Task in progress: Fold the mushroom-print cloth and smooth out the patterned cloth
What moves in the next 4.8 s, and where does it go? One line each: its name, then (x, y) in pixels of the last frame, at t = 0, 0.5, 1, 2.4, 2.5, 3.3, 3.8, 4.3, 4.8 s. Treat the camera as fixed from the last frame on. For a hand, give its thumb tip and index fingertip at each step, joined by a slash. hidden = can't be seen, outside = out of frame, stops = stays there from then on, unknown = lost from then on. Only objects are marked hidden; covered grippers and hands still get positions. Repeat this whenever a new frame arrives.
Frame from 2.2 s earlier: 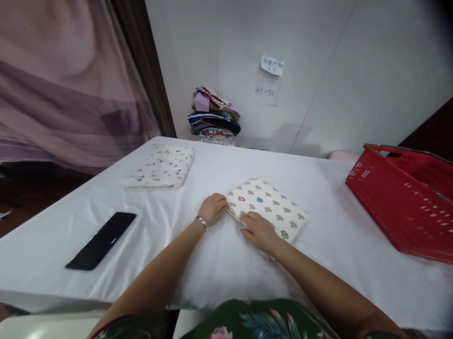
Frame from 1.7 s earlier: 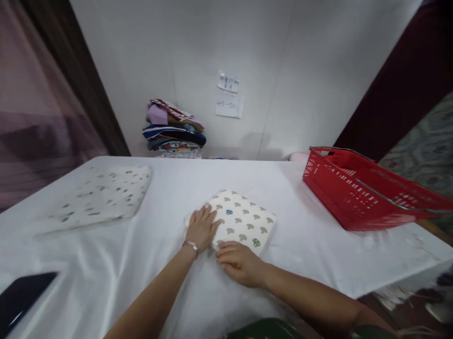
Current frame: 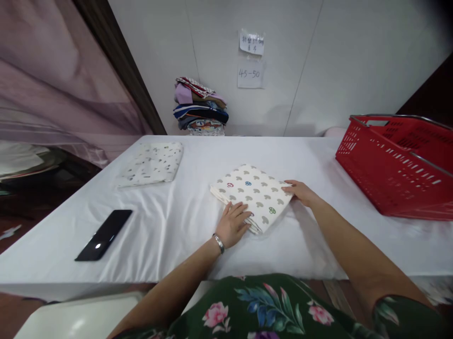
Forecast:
left hand: (249, 224)/(252, 214) (258, 214)/(262, 208) (266, 213)/(268, 211) (263, 212)/(263, 212) (263, 212)/(263, 212) (262, 214)/(264, 213) (262, 214)/(264, 213) (261, 218)/(261, 214) (261, 218)/(260, 213)
right hand: (283, 187)/(284, 181) (294, 186)/(291, 182) (280, 226)/(276, 217) (283, 225)/(276, 218) (282, 226)/(275, 218) (284, 224)/(276, 218) (281, 228)/(273, 219) (274, 227)/(268, 219) (272, 228)/(269, 220)

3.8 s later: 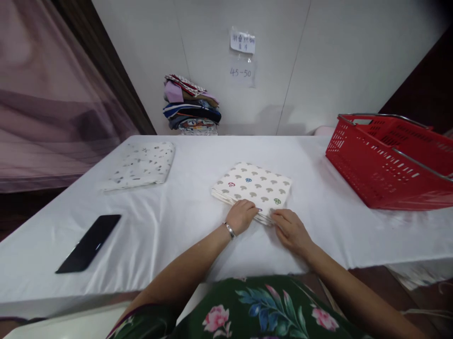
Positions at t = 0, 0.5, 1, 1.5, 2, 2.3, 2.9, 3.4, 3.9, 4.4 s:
left hand: (257, 212)/(259, 211) (256, 216)/(257, 212) (256, 216)/(256, 211) (250, 212)/(248, 203) (245, 207)/(248, 205) (240, 207)/(245, 202) (237, 205)/(244, 199) (237, 201)/(240, 202) (230, 199)/(235, 199) (224, 196)/(233, 190)
right hand: (277, 225)/(269, 216) (269, 224)/(263, 216) (268, 225)/(264, 217) (267, 219)/(264, 215) (263, 216)/(260, 211) (262, 217)/(259, 211) (259, 211)/(255, 208) (259, 214)/(252, 211) stops

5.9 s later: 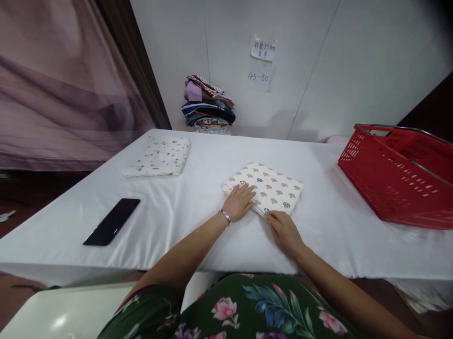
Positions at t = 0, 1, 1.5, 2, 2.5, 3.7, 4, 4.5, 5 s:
left hand: (252, 203)/(254, 193) (238, 200)/(242, 196) (245, 187)/(246, 182) (239, 187)/(240, 181) (231, 184)/(231, 178) (228, 185)/(231, 179) stops
right hand: (273, 224)/(263, 215) (254, 217)/(251, 201) (251, 221)/(248, 202) (268, 224)/(262, 210) (296, 201)/(296, 198) (289, 193)/(278, 194) (285, 193)/(277, 194) (284, 196)/(281, 192) (283, 198)/(282, 193)

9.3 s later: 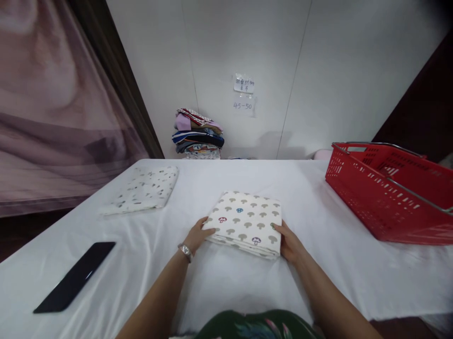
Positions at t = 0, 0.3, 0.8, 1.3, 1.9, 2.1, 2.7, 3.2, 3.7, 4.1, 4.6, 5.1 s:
left hand: (217, 228)/(210, 218) (216, 229)/(209, 219) (210, 221)/(208, 220) (212, 223)/(208, 220) (222, 230)/(215, 222) (217, 227)/(212, 225) (210, 242)/(210, 236) (209, 240)/(212, 238) (217, 240)/(218, 240) (219, 243)/(222, 238) (223, 243)/(228, 238) (221, 240)/(227, 237)
right hand: (274, 226)/(273, 213) (273, 226)/(273, 213) (275, 220)/(270, 214) (274, 224)/(273, 216) (278, 238)/(287, 222) (282, 241)/(291, 224) (271, 255)/(266, 245) stops

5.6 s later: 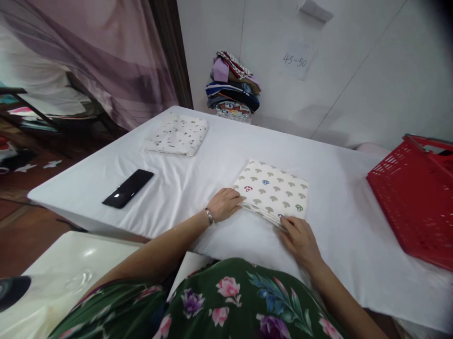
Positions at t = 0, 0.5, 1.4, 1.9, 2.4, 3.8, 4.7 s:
white mushroom-print cloth: (271, 192) (271, 192) (273, 195) (272, 194) (269, 195) (262, 197) (262, 197)
left hand: (241, 205)/(245, 201) (241, 203)/(243, 202) (256, 200)/(255, 188) (249, 198)/(252, 189) (243, 178)/(237, 173) (246, 178)/(241, 169) (242, 164)/(239, 164)
right hand: (283, 231)/(279, 218) (287, 228)/(280, 220) (261, 211)/(260, 197) (263, 222)/(262, 205) (300, 206)/(304, 197) unknown

